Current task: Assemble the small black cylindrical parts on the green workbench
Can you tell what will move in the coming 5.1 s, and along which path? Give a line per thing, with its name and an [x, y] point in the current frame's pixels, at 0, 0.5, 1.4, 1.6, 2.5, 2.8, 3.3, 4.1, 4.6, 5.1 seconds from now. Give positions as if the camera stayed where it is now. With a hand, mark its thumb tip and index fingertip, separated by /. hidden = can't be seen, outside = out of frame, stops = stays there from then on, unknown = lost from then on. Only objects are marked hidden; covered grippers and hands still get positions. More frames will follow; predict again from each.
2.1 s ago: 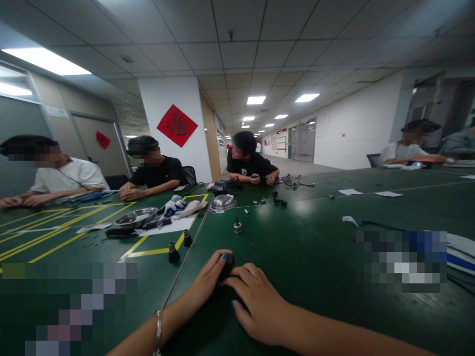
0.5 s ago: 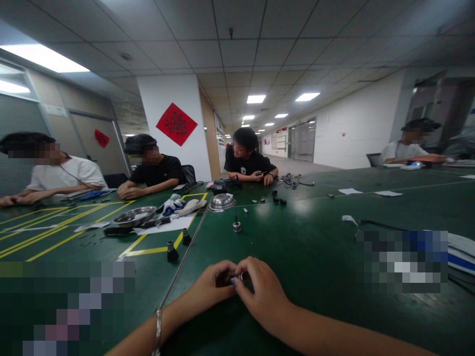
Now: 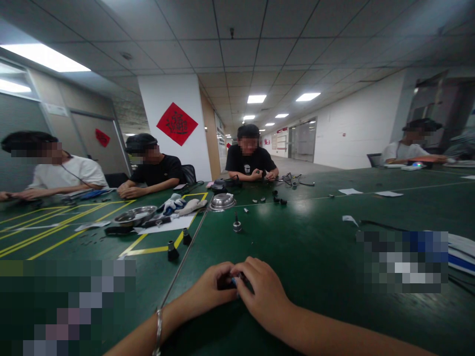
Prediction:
left hand: [242, 294]/[242, 284] [242, 294]/[236, 288] [244, 293]/[238, 284] [240, 295]/[242, 279] [244, 294]/[245, 267] [244, 293]/[247, 267] [242, 294]/[249, 268] [242, 296]/[247, 279] stops

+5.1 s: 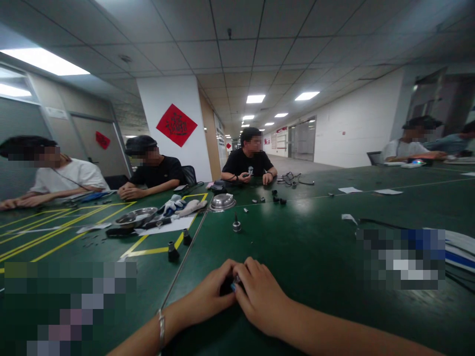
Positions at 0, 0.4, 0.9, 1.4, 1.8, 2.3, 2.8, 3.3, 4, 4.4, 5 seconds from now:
black cylindrical part: [229, 284] [229, 285] [228, 284] [226, 281] [161, 285] [163, 246] stops
black cylindrical part: [173, 253] [173, 253] [173, 253] [173, 253] [173, 253] [173, 253] [173, 252] [184, 241] [219, 261] [232, 277] [226, 282]
left hand: [241, 296]/[246, 280] [241, 294]/[243, 283] [241, 296]/[243, 265] [231, 293]/[242, 276] [154, 286]/[167, 282] [156, 257]/[162, 233] [170, 254]/[174, 239] [184, 246]/[189, 244] [217, 275]/[226, 246] [233, 292]/[234, 246] [240, 293]/[236, 248]
right hand: [240, 289]/[235, 281] [240, 287]/[235, 283] [238, 289]/[227, 279] [238, 280]/[243, 262] [243, 275]/[241, 259] [243, 277]/[237, 262] [242, 279]/[235, 264] [240, 282]/[231, 274] [240, 286]/[231, 268] [238, 287]/[230, 275] [240, 283]/[232, 277]

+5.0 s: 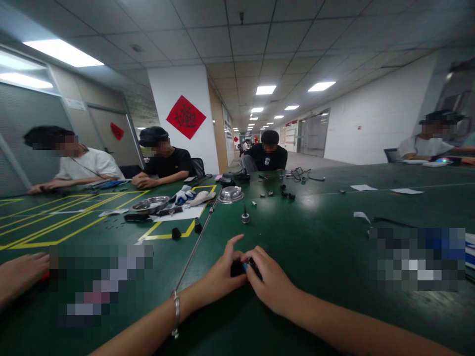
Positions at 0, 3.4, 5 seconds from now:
black cylindrical part: [239, 267] [259, 271] hidden
left hand: [249, 279]/[246, 237] [250, 280]/[242, 247] [260, 283]/[266, 278]

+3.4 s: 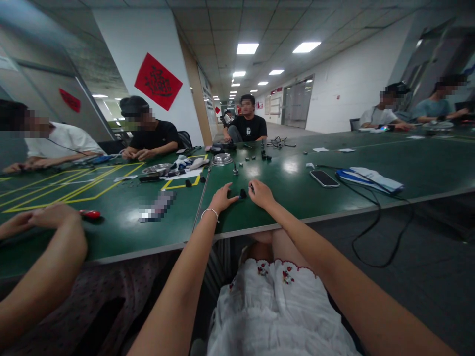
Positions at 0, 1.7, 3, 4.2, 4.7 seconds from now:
black cylindrical part: [243, 194] hidden [233, 188] hidden [179, 182]
left hand: [238, 197]/[232, 183] [244, 199]/[247, 197] [236, 193]/[238, 177] [184, 183]/[186, 171] [195, 186]/[195, 180]

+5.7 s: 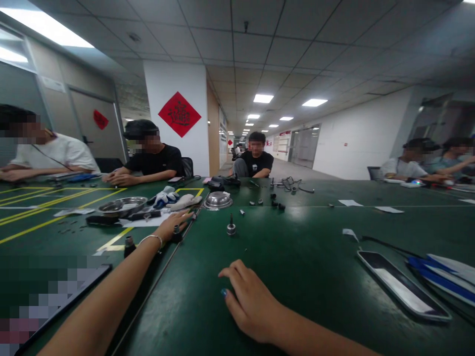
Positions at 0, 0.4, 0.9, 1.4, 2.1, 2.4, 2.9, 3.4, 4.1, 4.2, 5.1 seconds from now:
black cylindrical part: hidden hidden hidden [205, 259] [229, 275] [230, 275] [225, 268] [230, 281] [228, 284] [227, 285] [233, 283]
small metal insert: hidden hidden hidden hidden hidden hidden [248, 256] [239, 265] [235, 273] [235, 274] hidden
left hand: [187, 222]/[194, 215] [188, 222]/[194, 220] [172, 226]/[179, 222] [201, 257]/[206, 258] [231, 278]/[236, 257] [233, 277]/[235, 259] [229, 270]/[231, 245] [238, 292]/[242, 257] [237, 291]/[238, 252] [237, 292]/[239, 252] [239, 286]/[249, 279]
right hand: [228, 295]/[218, 279] [228, 295]/[218, 275] [231, 294]/[220, 275] [230, 294]/[220, 275] [238, 287]/[228, 272] [244, 279]/[240, 274] [247, 259]/[245, 253] [240, 272]/[233, 259] [237, 279]/[231, 274] [237, 279]/[232, 274] [246, 271]/[246, 252]

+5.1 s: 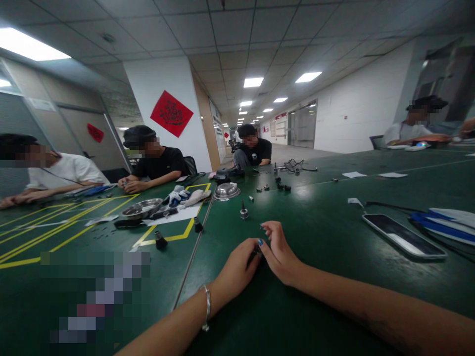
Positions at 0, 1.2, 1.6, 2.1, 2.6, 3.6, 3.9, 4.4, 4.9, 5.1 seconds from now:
black cylindrical part: [254, 253] hidden hidden hidden [180, 232] stops
left hand: [259, 256]/[266, 250] [188, 232]/[187, 216] [197, 234]/[197, 219] [201, 236]/[207, 230] [198, 239]/[208, 233] [201, 236]/[211, 234] [205, 237]/[210, 235] [206, 236]/[212, 232] stops
right hand: [263, 243]/[261, 228] [256, 260]/[247, 243] [256, 260]/[247, 243] [255, 260]/[246, 245] [255, 262]/[245, 248] [254, 264]/[244, 252] [254, 264]/[244, 254] stops

